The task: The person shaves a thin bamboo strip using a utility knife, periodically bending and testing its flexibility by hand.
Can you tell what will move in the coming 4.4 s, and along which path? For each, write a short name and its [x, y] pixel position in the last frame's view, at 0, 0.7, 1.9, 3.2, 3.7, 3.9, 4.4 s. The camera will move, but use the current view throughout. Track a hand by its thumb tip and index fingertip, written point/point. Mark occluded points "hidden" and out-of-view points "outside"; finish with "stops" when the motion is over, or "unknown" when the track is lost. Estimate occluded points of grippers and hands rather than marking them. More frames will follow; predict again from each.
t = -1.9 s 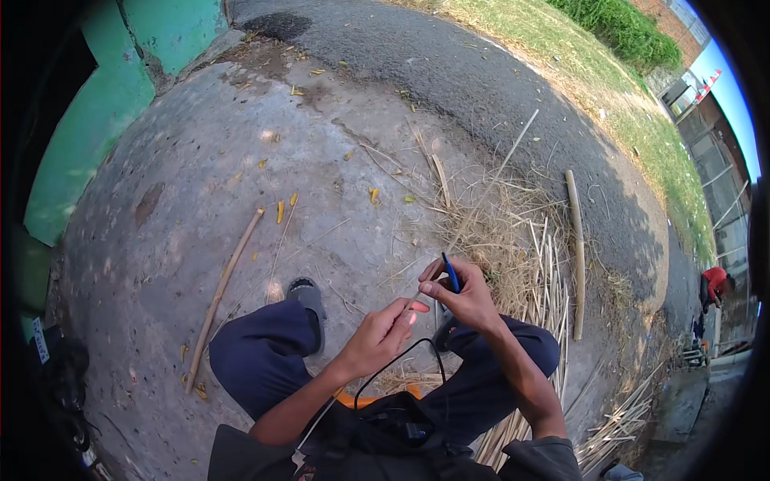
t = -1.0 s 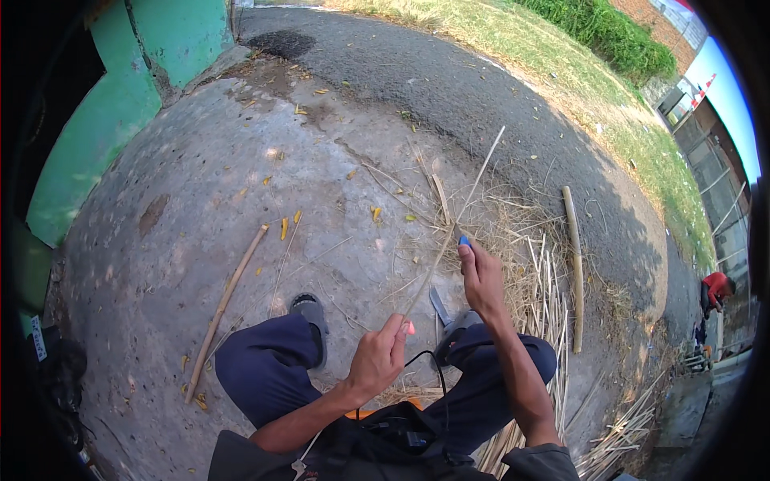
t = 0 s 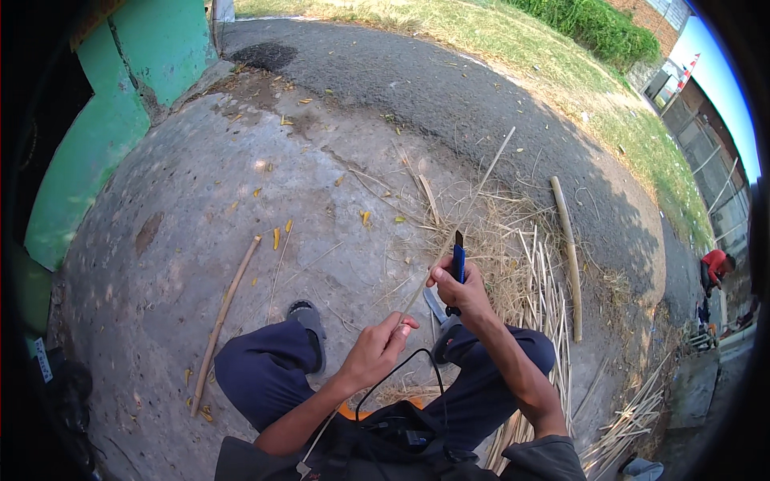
thin bamboo strip: [423, 286] [408, 272] [411, 288] [401, 282] [413, 296] [414, 295] [418, 292]
blue utility knife: [458, 261] [411, 295] [505, 204] [513, 249] [458, 262] stops
left hand: [408, 329]/[411, 326] [396, 311]/[403, 318] [398, 326]/[404, 330] [388, 314]/[394, 321] [403, 322]/[405, 327] stops
right hand: [436, 270]/[431, 271] [407, 302]/[415, 296] [501, 209]/[493, 221] [487, 246]/[492, 229] [428, 274]/[428, 271] [428, 273]/[428, 271] [433, 272]/[434, 276]

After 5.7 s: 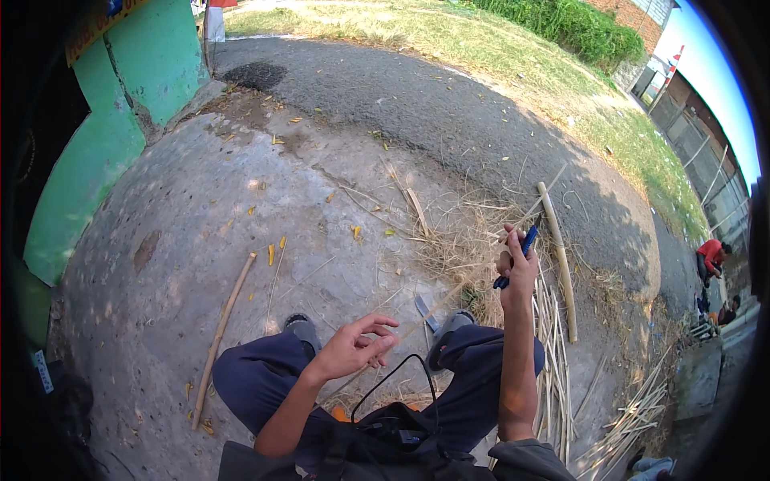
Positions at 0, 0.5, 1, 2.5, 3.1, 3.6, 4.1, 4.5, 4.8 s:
thin bamboo strip: [450, 296] [450, 288] [425, 275] [426, 258] [424, 280] [418, 264] [397, 256] [406, 250] [408, 249]
blue utility knife: [525, 247] [553, 253] [545, 252] [440, 257] [459, 265] [422, 287] [399, 302] [396, 301] [402, 294]
left hand: [390, 339]/[395, 324] [374, 335]/[375, 323] [349, 316]/[344, 317] [370, 324]/[374, 326] [381, 329]/[381, 321] [386, 329]/[394, 341] [373, 314]/[387, 325] [374, 317]/[382, 326] [374, 318]/[380, 329]
right hand: [515, 233]/[507, 226] [550, 235]/[543, 226] [550, 233]/[539, 224] [433, 267]/[439, 269] [437, 266]/[434, 268] [404, 288]/[401, 289] [391, 312]/[401, 303] [389, 311]/[403, 303] [394, 301]/[410, 296]

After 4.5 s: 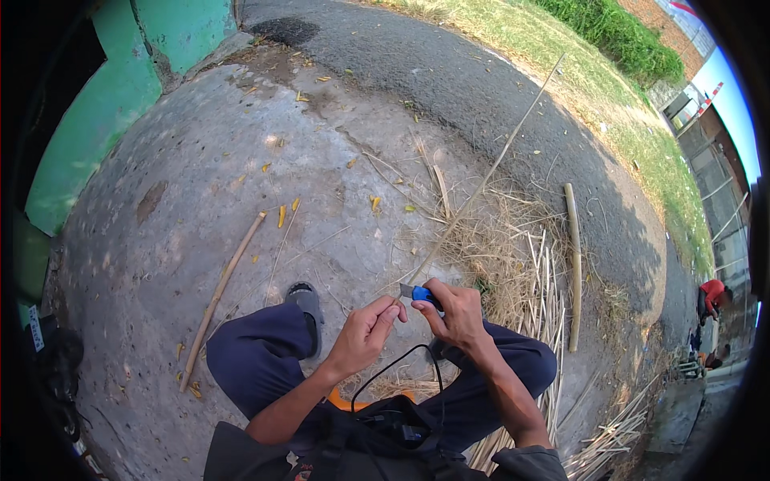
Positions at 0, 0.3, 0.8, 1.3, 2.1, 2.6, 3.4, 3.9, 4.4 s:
thin bamboo strip: [442, 239] [444, 239] [460, 265] [445, 251] [464, 282] [447, 275] [403, 323] [393, 318] [350, 274]
blue utility knife: [421, 293] [429, 287] [467, 267] [422, 301] [521, 223] [521, 238] [471, 279] [452, 282] [385, 276]
left hand: [396, 310]/[402, 320] [396, 311]/[400, 323] [401, 325]/[405, 335] [397, 317]/[403, 330] [406, 337]/[408, 345] [386, 322]/[390, 328] [404, 386]/[398, 337] [375, 359]/[384, 358] [343, 299]/[365, 309]
right hand: [412, 304]/[428, 296] [419, 294]/[436, 290] [464, 269]/[472, 274] [415, 310]/[429, 303] [518, 226]/[510, 244] [515, 226]/[501, 220] [445, 273]/[431, 253] [412, 289]/[399, 277] [382, 288]/[385, 268]

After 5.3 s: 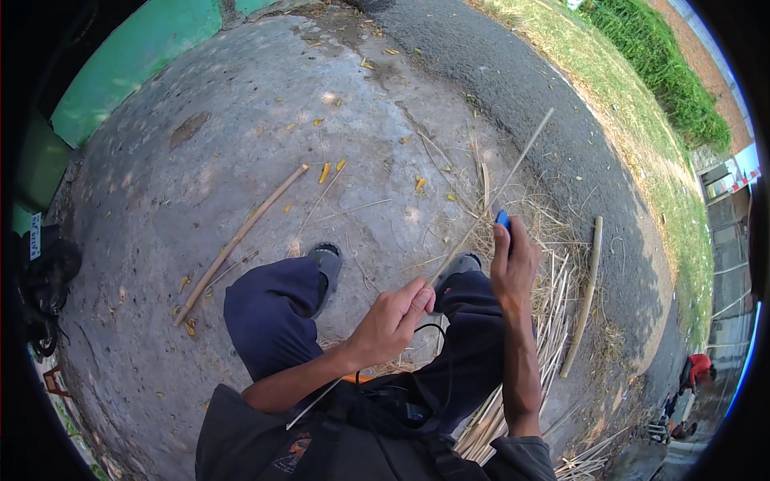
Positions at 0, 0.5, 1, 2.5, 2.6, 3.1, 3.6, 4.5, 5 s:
thin bamboo strip: [442, 269] [430, 256] [427, 266] [426, 259] [424, 256] [434, 272] [419, 255] stops
blue utility knife: [502, 220] [450, 262] [443, 269] [433, 272] [430, 270] [550, 204] [435, 269] [480, 245] [431, 265]
left hand: [429, 292]/[425, 308] [414, 281]/[430, 286] [414, 289]/[420, 288] [412, 288]/[414, 299] [410, 287]/[409, 299] [418, 299]/[419, 312] [408, 279]/[414, 298] [406, 278]/[412, 301] [409, 281]/[407, 302]
right hand: [496, 226]/[503, 236] [445, 270]/[453, 257] [434, 280]/[448, 272] [427, 285]/[443, 278] [423, 282]/[439, 276] [506, 221]/[509, 235] [428, 281]/[443, 272] [475, 249]/[476, 250] [429, 270]/[443, 264]

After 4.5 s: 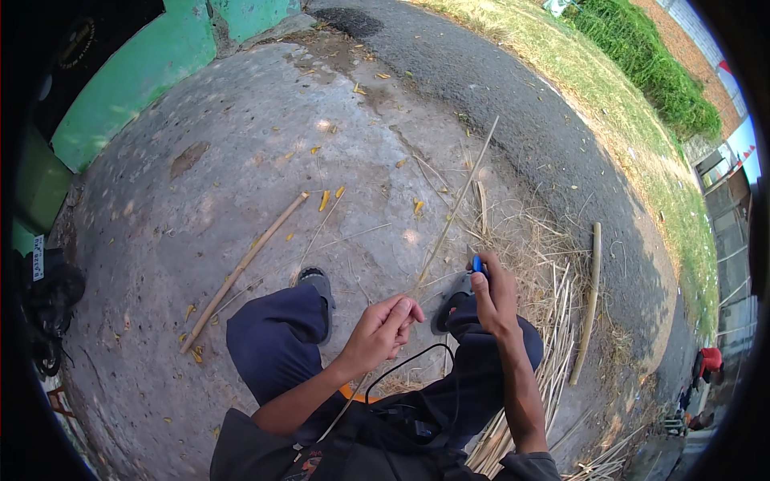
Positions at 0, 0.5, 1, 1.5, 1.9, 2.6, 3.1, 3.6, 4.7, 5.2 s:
thin bamboo strip: [420, 280] [422, 278] [438, 303] [443, 291] [444, 289] [412, 286] [442, 307] [471, 325] [464, 275] [459, 266]
blue utility knife: [478, 265] [432, 286] [573, 228] [505, 266] [509, 265] [565, 260] [503, 257] [568, 266] [515, 254] [532, 253]
left hand: [408, 301]/[415, 322] [412, 303]/[411, 323] [421, 326]/[417, 343] [429, 323]/[433, 328] [426, 325]/[429, 330] [401, 301]/[411, 317] [432, 325]/[442, 329] [417, 359]/[420, 358] [426, 328]/[431, 330] [420, 319]/[414, 332]
right hand: [473, 268]/[475, 269] [430, 292]/[444, 285] [572, 225]/[560, 237] [478, 262]/[486, 251] [479, 260]/[482, 256] [548, 255]/[564, 239] [472, 266]/[467, 255] [561, 247]/[560, 231] [487, 258]/[484, 246] [514, 245]/[508, 232]

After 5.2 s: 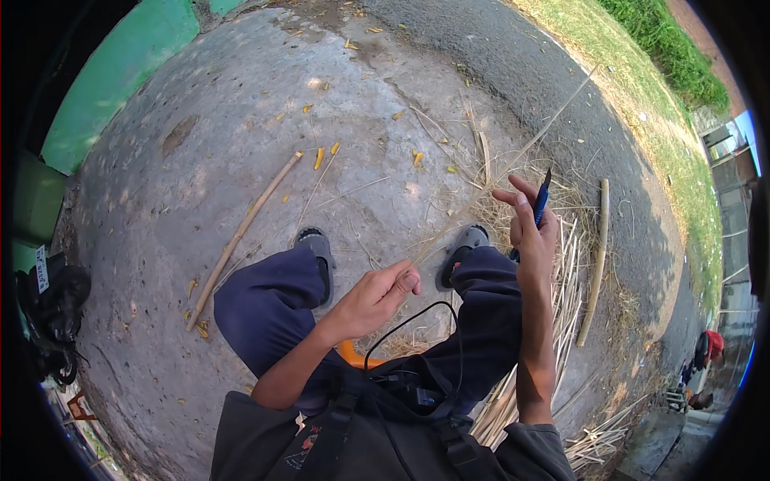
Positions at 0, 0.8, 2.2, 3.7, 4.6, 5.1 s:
thin bamboo strip: [460, 218] [458, 199] [486, 210] [455, 175] [474, 204] [456, 169]
blue utility knife: [540, 204] [434, 253] [519, 203] [452, 242] [500, 212] [420, 252]
left hand: [418, 277]/[413, 291] [410, 264]/[404, 295] [422, 279]/[423, 281] [411, 267]/[418, 288] [411, 272]/[414, 280] [405, 263]/[405, 268]
right hand: [520, 195]/[513, 181] [424, 268]/[444, 257] [485, 203]/[483, 208] [430, 261]/[446, 247] [485, 207]/[472, 208] [411, 266]/[429, 258]

